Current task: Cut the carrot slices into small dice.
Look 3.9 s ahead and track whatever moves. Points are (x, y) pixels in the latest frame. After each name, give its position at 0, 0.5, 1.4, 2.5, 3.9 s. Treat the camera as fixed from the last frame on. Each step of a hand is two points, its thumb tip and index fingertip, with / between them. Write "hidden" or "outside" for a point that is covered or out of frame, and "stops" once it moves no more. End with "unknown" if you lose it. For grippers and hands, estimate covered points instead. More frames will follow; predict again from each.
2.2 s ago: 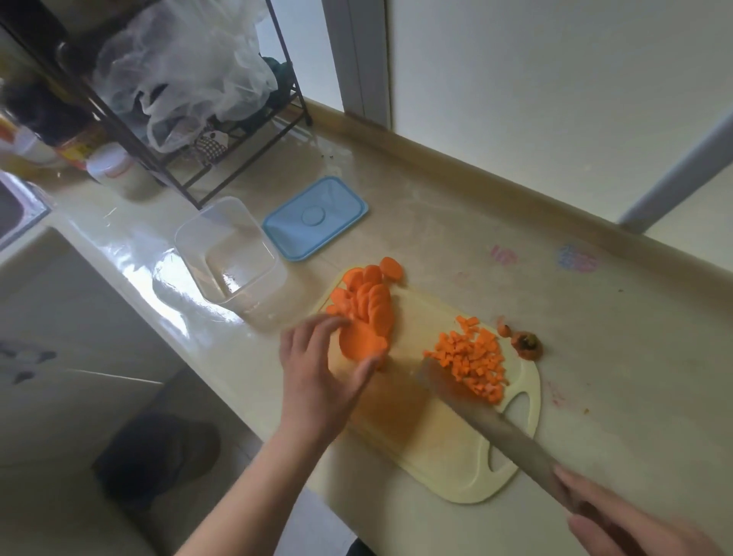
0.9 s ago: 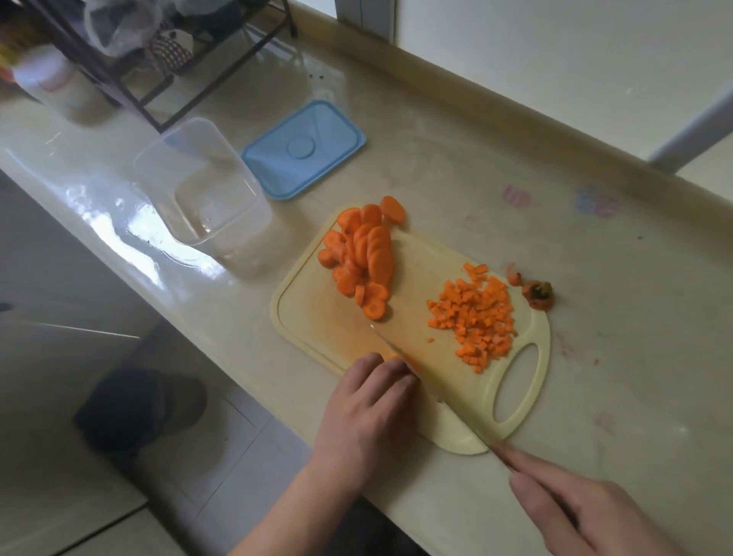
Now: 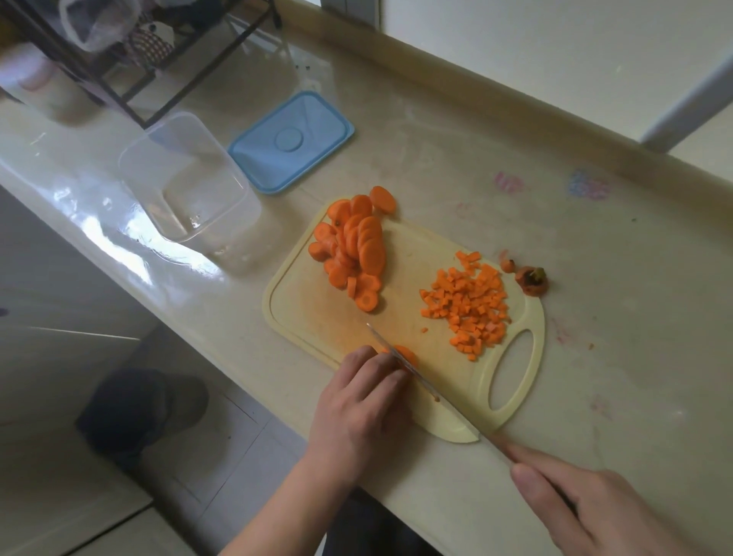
cleaver with brown handle: (460, 417) (458, 416) (456, 415) hidden (429, 410)
left hand: (399, 384)/(402, 368) (400, 379)/(397, 373) (396, 382)/(395, 375) (395, 385)/(392, 377) (375, 384)/(390, 382)
right hand: (561, 487)/(490, 414) (511, 454)/(461, 428) (522, 461)/(478, 465) unknown

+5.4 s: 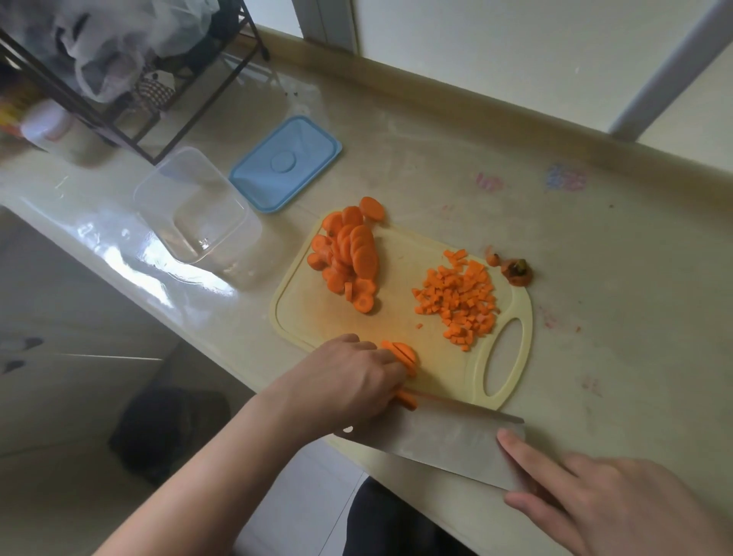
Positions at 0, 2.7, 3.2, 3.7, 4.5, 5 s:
cleaver with brown handle: (470, 447) hidden hidden hidden (547, 397) (531, 398)

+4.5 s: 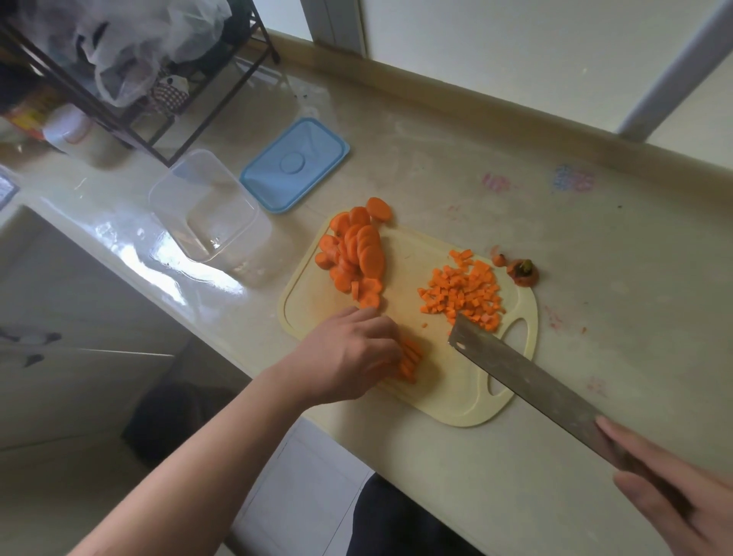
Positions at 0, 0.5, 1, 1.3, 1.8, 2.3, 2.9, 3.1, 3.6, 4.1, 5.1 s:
cleaver with brown handle: (550, 397) (534, 398) (517, 399) (507, 400) (490, 365) (468, 379) (498, 329) (505, 328) (505, 327) (461, 361) (467, 358)
small stack of carrot slices: (408, 359) (408, 358) (409, 357) (409, 357) (412, 353) (419, 352) (418, 346) (418, 344) (418, 338) (422, 344) (421, 347)

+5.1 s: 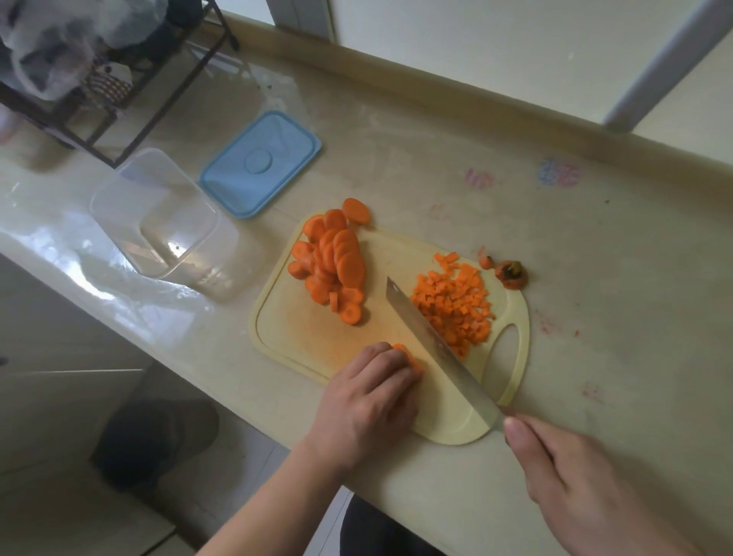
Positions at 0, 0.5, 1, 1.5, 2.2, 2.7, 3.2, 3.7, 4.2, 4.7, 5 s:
cleaver with brown handle: (462, 381) (450, 391) (454, 410) (459, 390) (457, 423) (451, 415) (462, 393) (445, 424) (447, 401) (436, 427) (432, 428)
small stack of carrot slices: (408, 360) (410, 361) (398, 359) (400, 360) (406, 374) (408, 369) (400, 369) (397, 367) (390, 376) stops
left hand: (409, 379)/(408, 365) (409, 376)/(411, 363) (408, 378)/(406, 370) (405, 379)/(405, 373) (397, 385)/(399, 382) (401, 382)/(402, 376) (398, 380)/(397, 378) (392, 386)/(395, 375) (385, 388)/(385, 385) stops
right hand: (513, 417)/(490, 446) (497, 457)/(460, 417) (520, 461)/(480, 459) (518, 440)/(498, 460) (562, 499)/(483, 423) (506, 472)/(472, 447) (516, 434)/(499, 462) (519, 491)/(469, 442) (503, 444)/(492, 472) (504, 488)/(467, 491) (497, 487)/(453, 468)

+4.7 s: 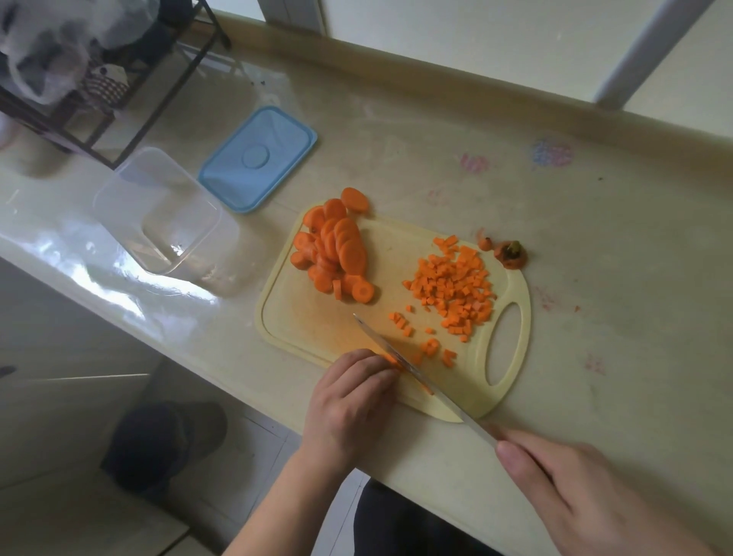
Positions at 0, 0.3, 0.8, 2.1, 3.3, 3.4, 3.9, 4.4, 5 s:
cleaver with brown handle: (444, 399) (440, 401) (440, 403) (507, 320) (485, 359) (488, 362) (522, 334) (520, 344) (500, 343)
small stack of carrot slices: (350, 250) (350, 250) (350, 250) (350, 250) (350, 250) (350, 250) (350, 250) (357, 254) (366, 259)
left hand: (390, 372)/(390, 367) (387, 374)/(391, 366) (388, 372)/(394, 363) (399, 320)/(423, 317) (465, 280)/(462, 277) (453, 249)/(461, 245) (464, 343)/(486, 277) (388, 272)/(401, 250) (365, 274)/(371, 245)
right hand: (513, 450)/(477, 457) (507, 450)/(463, 439) (508, 451)/(462, 434) (559, 358)/(551, 401) (499, 394)/(521, 385) (508, 413)/(518, 368) (566, 355)/(533, 435) (560, 363)/(530, 462) (538, 368)/(519, 441)

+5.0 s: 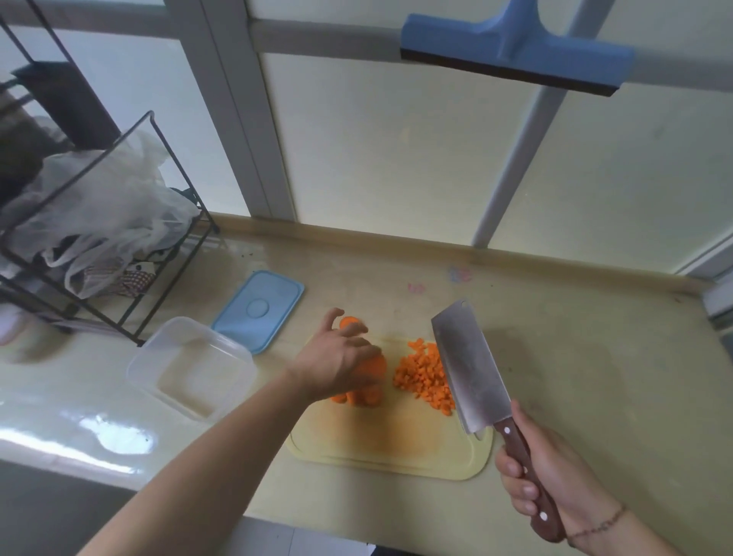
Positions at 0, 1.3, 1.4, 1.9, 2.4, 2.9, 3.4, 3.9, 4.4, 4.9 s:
cleaver with brown handle: (481, 395) (473, 435) (474, 436) (474, 439) (474, 442) (471, 435) (465, 442) (475, 450) (472, 454) (465, 453)
small stack of carrot slices: (371, 367) (428, 440) (425, 437) (414, 432) (415, 436) (414, 436) (412, 436) (412, 439) stops
left hand: (377, 377)/(369, 356) (441, 447)/(423, 422) (435, 448)/(429, 425) (421, 460)/(423, 435) (423, 460)/(426, 436) (423, 454)/(423, 439) (424, 451)/(423, 441) (426, 452)/(423, 443) (422, 456)/(420, 449) (420, 456)/(419, 452)
right hand: (506, 402)/(513, 454) (498, 445)/(480, 436) (519, 457)/(477, 439) unknown

